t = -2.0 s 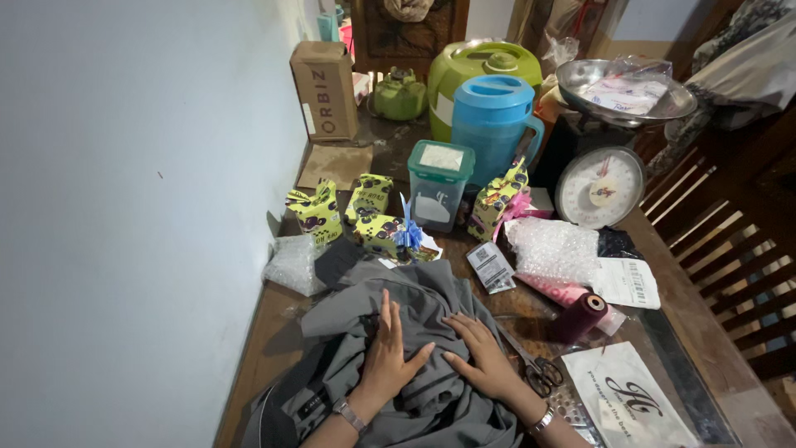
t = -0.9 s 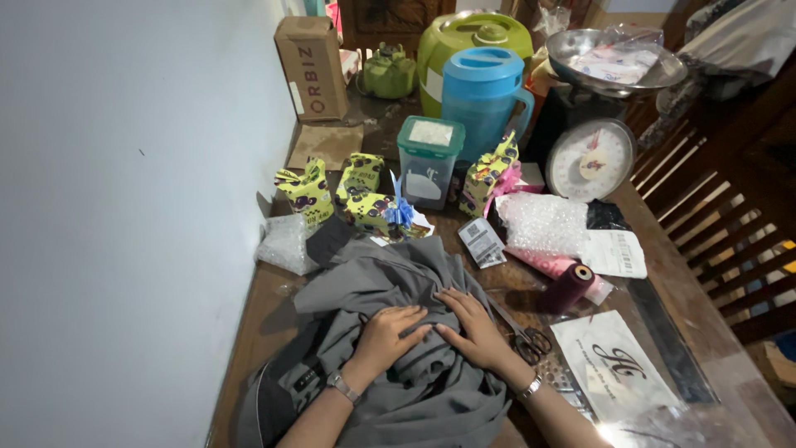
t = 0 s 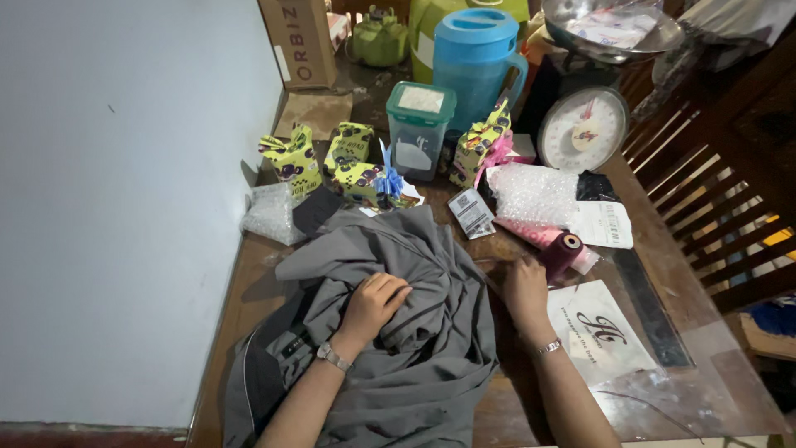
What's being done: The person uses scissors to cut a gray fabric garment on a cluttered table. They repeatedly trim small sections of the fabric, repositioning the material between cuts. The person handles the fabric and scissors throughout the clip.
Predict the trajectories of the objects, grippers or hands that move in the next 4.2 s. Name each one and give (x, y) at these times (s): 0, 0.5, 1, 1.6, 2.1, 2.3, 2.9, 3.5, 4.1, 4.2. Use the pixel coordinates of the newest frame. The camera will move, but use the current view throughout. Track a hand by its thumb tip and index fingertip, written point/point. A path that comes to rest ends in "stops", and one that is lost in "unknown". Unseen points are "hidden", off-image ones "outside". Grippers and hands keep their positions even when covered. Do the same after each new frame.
black-handled scissors: (503, 293) (494, 289) (499, 298) (498, 297) (497, 297) (511, 283) (512, 258) (419, 265) (430, 246) (437, 229)
left hand: (408, 292)/(404, 286) (424, 331)/(413, 307) (406, 316)/(411, 288) (351, 439)/(352, 398) (379, 293)/(389, 311) (406, 272)/(415, 285) (408, 275)/(418, 283) (401, 274)/(410, 274) (392, 289)/(382, 264) (391, 278)/(390, 261)
right hand: (512, 269)/(514, 267) (499, 287)/(508, 283) (510, 325)/(512, 298) (505, 316)/(524, 315) (508, 310)/(517, 304) (522, 300)/(527, 295) (525, 280)/(512, 284) (415, 291)/(420, 253) (423, 254)/(429, 239) (428, 258)/(433, 237)

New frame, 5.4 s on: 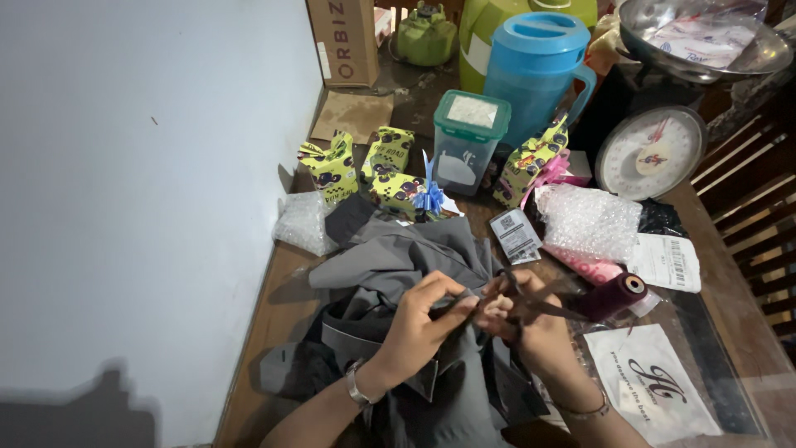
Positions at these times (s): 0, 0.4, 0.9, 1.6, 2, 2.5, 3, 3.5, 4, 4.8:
black-handled scissors: (526, 306) (579, 288) (532, 307) (535, 290) (524, 297) (554, 325) (566, 324) (572, 334) (574, 335) (539, 315)
left hand: (472, 305)/(466, 298) (469, 308)/(462, 291) (471, 324)/(471, 305) (471, 317)/(467, 308) (453, 318)/(436, 309) (469, 323)/(462, 306) (475, 336)/(469, 330) (474, 346)/(450, 345) (473, 354)/(444, 341) (460, 303)/(465, 290)
right hand: (493, 309)/(503, 289) (539, 329)/(533, 290) (486, 316)/(508, 289) (487, 309)/(489, 292) (511, 337)/(494, 289) (492, 340)/(518, 303) (499, 334)/(523, 301) (496, 355)/(520, 306) (499, 355)/(523, 309) (512, 349)/(522, 271)

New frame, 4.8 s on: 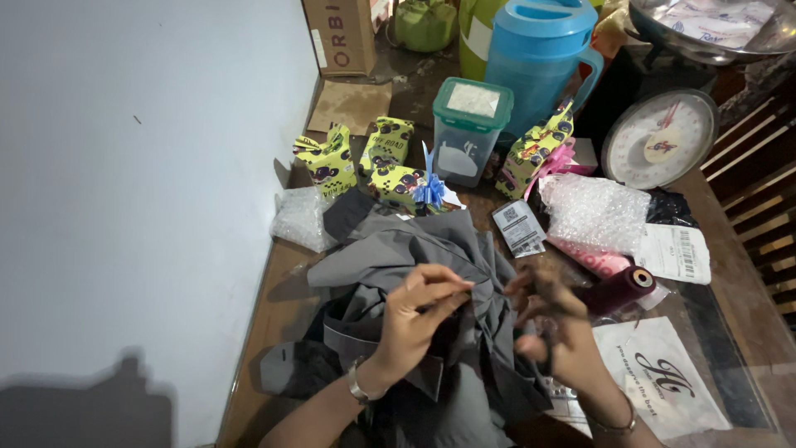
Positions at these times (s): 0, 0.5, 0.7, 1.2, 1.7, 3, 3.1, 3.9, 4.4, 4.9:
black-handled scissors: (545, 311) (487, 318) (485, 322) (486, 321) (482, 334) (485, 341) (484, 342) (485, 338) (473, 329) (486, 339)
left hand: (462, 299)/(467, 286) (451, 298)/(454, 289) (458, 303)/(458, 291) (458, 308)/(460, 296) (461, 321)/(458, 310) (464, 339)/(464, 329) (463, 340)/(463, 332) (452, 316)/(455, 293) (448, 294)/(465, 314) (458, 308)/(466, 305)
right hand: (517, 347)/(526, 264) (471, 360)/(501, 294) (475, 364)/(504, 303) (476, 361)/(507, 303) (474, 391)/(488, 332) (505, 399)/(472, 364) (498, 398)/(475, 354) (479, 383)/(496, 364) (503, 354)/(499, 313) (516, 358)/(510, 306)

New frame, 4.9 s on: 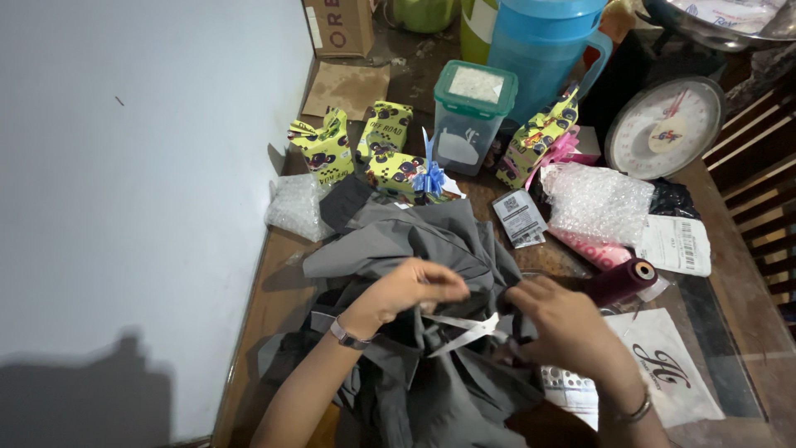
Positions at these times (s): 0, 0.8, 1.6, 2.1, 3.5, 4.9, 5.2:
gray fabric shirt: (413, 329) (423, 317) (426, 314) (425, 320) (422, 327) stops
black-handled scissors: (486, 327) (535, 261) (549, 249) (508, 265) (557, 301) (512, 321) (498, 319)
left hand: (458, 296)/(466, 292) (496, 273)/(487, 258) (476, 260)/(478, 261) (454, 284)/(456, 277) (455, 306)/(453, 287) (464, 293)/(457, 283) (468, 312)/(468, 292)
right hand: (516, 346)/(511, 293) (511, 277)/(519, 257) (553, 254)/(553, 239) (474, 299)/(472, 272) (495, 322)/(513, 288) (500, 372)/(529, 334) (489, 375)/(521, 332)

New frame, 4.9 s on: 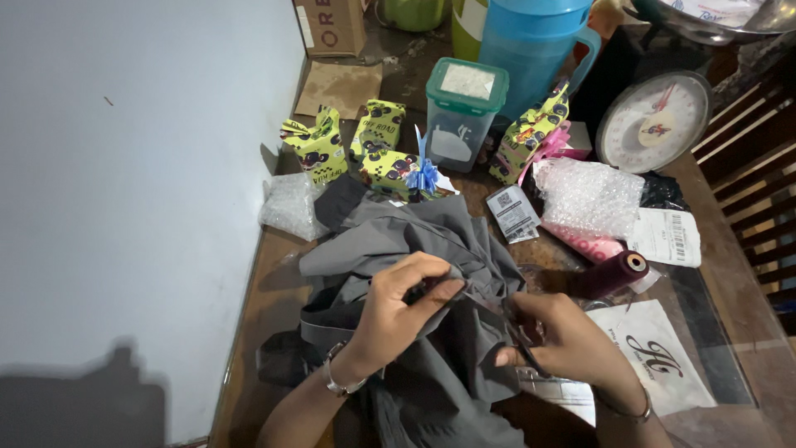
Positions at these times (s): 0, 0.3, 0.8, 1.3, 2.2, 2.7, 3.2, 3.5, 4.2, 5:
black-handled scissors: (505, 315) (491, 314) (498, 317) (496, 329) (484, 323) (487, 314) (491, 322) (490, 322) (492, 323) (557, 264)
left hand: (457, 288)/(450, 278) (462, 306)/(461, 287) (465, 313)/(472, 296) (467, 319)/(472, 305) (469, 327)/(467, 311) (466, 314)/(466, 302) (473, 322)/(473, 313) (473, 325)/(471, 316) (471, 314)/(476, 310) (462, 273)/(472, 271)
right hand: (494, 366)/(522, 328) (484, 369)/(515, 326) (482, 368)/(511, 310) (503, 383)/(495, 359) (508, 359)/(523, 306) (473, 365)/(515, 331) (502, 379)/(493, 351) (501, 381)/(499, 352) (494, 370)/(508, 353) (514, 293)/(514, 267)

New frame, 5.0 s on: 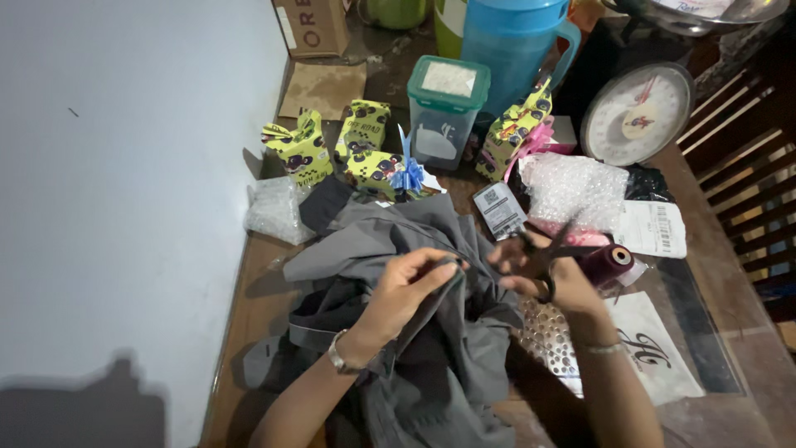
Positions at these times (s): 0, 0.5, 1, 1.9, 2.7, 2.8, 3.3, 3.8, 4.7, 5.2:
black-handled scissors: (545, 258) (508, 265) (520, 246) (523, 260) (543, 286) (542, 286) (520, 286) (480, 301) (473, 301) (476, 310)
left hand: (449, 270)/(460, 267) (464, 274)/(472, 280) (464, 273)/(474, 279) (415, 286)/(415, 293) (462, 330)/(466, 312) (462, 330)/(468, 314) (450, 301)/(455, 299) (448, 296)/(432, 287) (446, 284)/(415, 276) (451, 296)/(424, 287)
right hand: (502, 289)/(502, 262) (481, 283)/(503, 277) (502, 247)/(504, 251) (491, 309)/(486, 269) (486, 326)/(508, 304) (485, 324)/(510, 304) (489, 318)/(499, 259) (471, 354)/(493, 282) (453, 348)/(481, 297) (472, 352)/(459, 307)

